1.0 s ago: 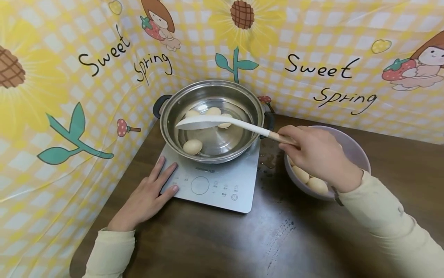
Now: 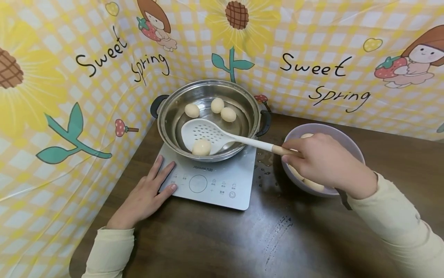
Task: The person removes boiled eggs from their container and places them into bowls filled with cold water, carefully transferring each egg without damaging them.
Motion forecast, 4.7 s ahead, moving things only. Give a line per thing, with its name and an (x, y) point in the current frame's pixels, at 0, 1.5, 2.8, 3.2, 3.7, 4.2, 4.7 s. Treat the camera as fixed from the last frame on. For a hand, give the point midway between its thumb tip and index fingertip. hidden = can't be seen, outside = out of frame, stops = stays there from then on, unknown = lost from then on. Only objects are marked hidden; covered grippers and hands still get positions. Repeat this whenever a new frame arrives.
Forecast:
white slotted spoon: (225, 137) (290, 130) (365, 144) (384, 121) (296, 108) (245, 113) (242, 128)
boiled egg: (202, 148) (287, 122) (320, 148) (327, 155) stops
boiled egg: (228, 114) (228, 114) (228, 114) (228, 114) (228, 114) (228, 124) (218, 147)
right hand: (276, 157) (349, 163) (411, 190) (419, 178) (345, 154) (294, 138) (293, 150)

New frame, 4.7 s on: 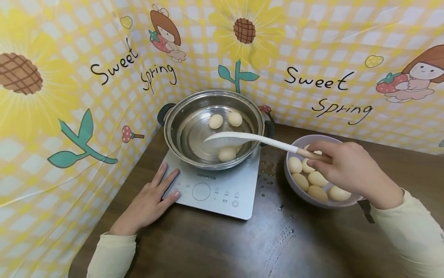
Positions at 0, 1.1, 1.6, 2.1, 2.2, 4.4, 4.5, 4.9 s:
white slotted spoon: (247, 137) (233, 147) (248, 144) (283, 140) (299, 143) hidden hidden (319, 118)
boiled egg: (228, 154) (202, 152) (221, 137) (272, 134) (289, 137) (330, 181) stops
right hand: (297, 159) (277, 161) (296, 160) (338, 164) (355, 168) unknown

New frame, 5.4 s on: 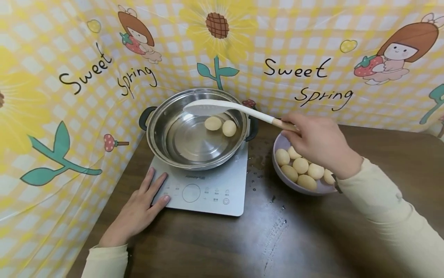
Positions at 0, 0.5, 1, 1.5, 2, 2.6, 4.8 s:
white slotted spoon: (232, 106) (225, 119) (222, 139) (222, 147) (224, 146) (236, 144) (340, 161)
boiled egg: (213, 124) (207, 142) (197, 160) (194, 155) (192, 155) (210, 135) hidden
right hand: (275, 129) (272, 139) (269, 152) (269, 156) (269, 155) (286, 154) (402, 188)

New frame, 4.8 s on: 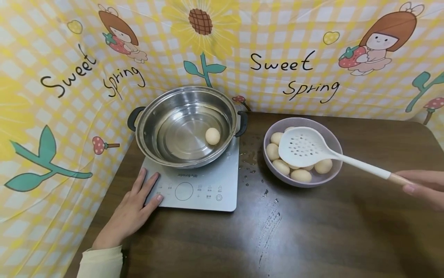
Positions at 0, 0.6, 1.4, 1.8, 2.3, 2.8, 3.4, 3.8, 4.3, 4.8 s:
white slotted spoon: (328, 153) (319, 125) (226, 122) (226, 128) (224, 136) (216, 140) (214, 142) (223, 138) (245, 135) (277, 132)
boiled egg: (212, 136) (212, 136) (207, 140) (208, 149) (192, 156) (190, 152) (189, 148) (197, 142) (221, 134) (254, 131)
right hand: (388, 177) (372, 158) (274, 135) (271, 137) (271, 143) (262, 145) (264, 145) (279, 144) (304, 142) (339, 144)

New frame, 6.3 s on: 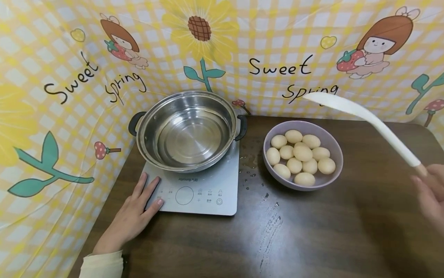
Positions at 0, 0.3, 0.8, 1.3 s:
white slotted spoon: (361, 112) (343, 133) (377, 136) (371, 155)
right hand: (404, 175) (391, 185) (392, 183) (380, 198)

